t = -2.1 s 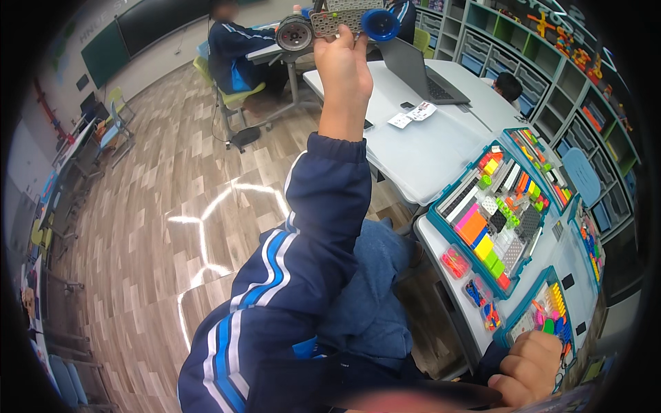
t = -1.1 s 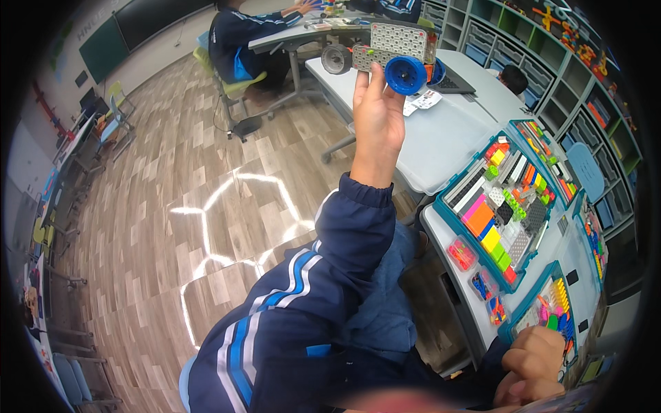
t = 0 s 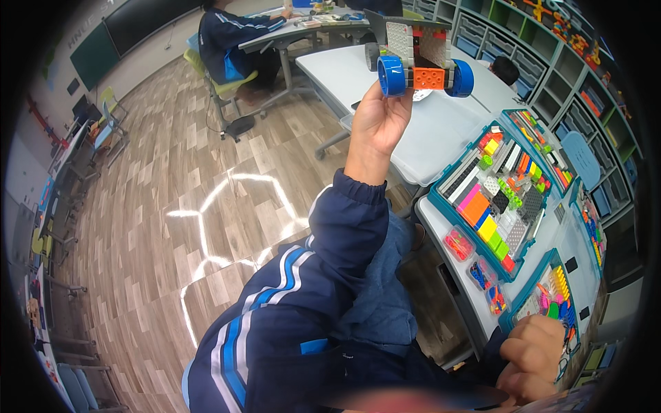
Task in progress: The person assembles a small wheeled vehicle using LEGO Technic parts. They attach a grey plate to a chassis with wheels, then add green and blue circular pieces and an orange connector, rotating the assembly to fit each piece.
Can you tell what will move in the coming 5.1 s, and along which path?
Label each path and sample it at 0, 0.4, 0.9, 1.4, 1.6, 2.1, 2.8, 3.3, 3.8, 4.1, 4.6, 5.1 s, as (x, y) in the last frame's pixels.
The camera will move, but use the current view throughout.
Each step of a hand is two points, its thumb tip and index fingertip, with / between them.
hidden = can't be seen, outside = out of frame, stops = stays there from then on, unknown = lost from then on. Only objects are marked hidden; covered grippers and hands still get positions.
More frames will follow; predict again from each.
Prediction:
grey brick vehicle with blue wheels: (419, 60) (420, 65) (426, 78) (423, 72) (427, 72) (429, 85) (424, 108) (429, 121) (425, 120) (420, 122) (427, 120) (436, 126)
left hand: (386, 71)/(396, 67) (387, 73)/(401, 68) (401, 87)/(416, 69) (420, 81)/(415, 65) (434, 97)/(421, 67) (434, 111)/(424, 82) (426, 115)/(421, 100) (427, 115)/(429, 107) (433, 119)/(429, 111) (429, 131)/(425, 126) (440, 139)/(439, 141) (515, 262)/(516, 255)
right hand: (502, 386)/(511, 370) (488, 392)/(517, 371) (490, 381)/(516, 371) (495, 377)/(519, 372) (483, 395)/(514, 375) (479, 411)/(520, 378) outside/(495, 393) outside/(477, 412) (474, 404)/(469, 412) outside/(493, 410) (463, 406)/(475, 403) (524, 268)/(529, 267)

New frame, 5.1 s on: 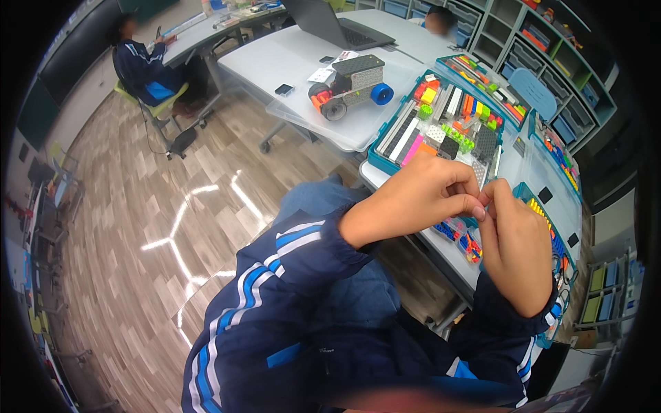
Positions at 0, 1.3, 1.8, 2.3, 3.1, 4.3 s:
left hand: (476, 207)/(475, 198) (494, 211)/(491, 230) (488, 212)/(483, 225) (477, 217)/(474, 225) (468, 231)/(467, 236) (442, 273)/(438, 269)
right hand: (487, 211)/(493, 208) (510, 222)/(504, 215) (502, 224)/(498, 217) (490, 228)/(492, 222) (490, 238)/(491, 232) (466, 297)/(458, 283)

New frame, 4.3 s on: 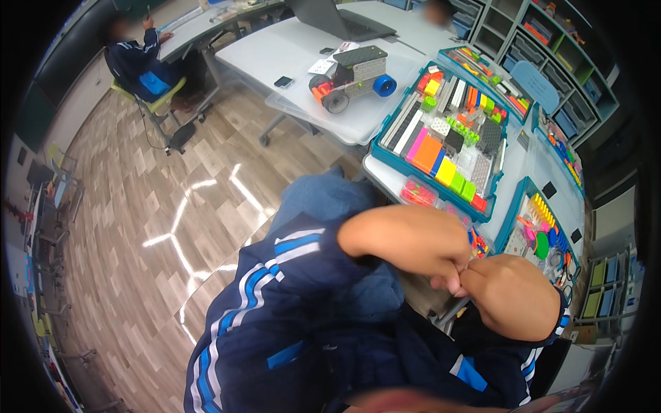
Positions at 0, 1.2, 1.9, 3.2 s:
grey brick vehicle with blue wheels: (352, 77) (366, 64) (457, 106) (470, 48)
left hand: (449, 270)/(445, 266) (370, 79)/(362, 71) (445, 112)/(448, 107) (460, 61)/(459, 49)
right hand: (472, 295)/(464, 281) (451, 307)/(443, 271) (460, 350)/(438, 339) (501, 412)/(488, 407)

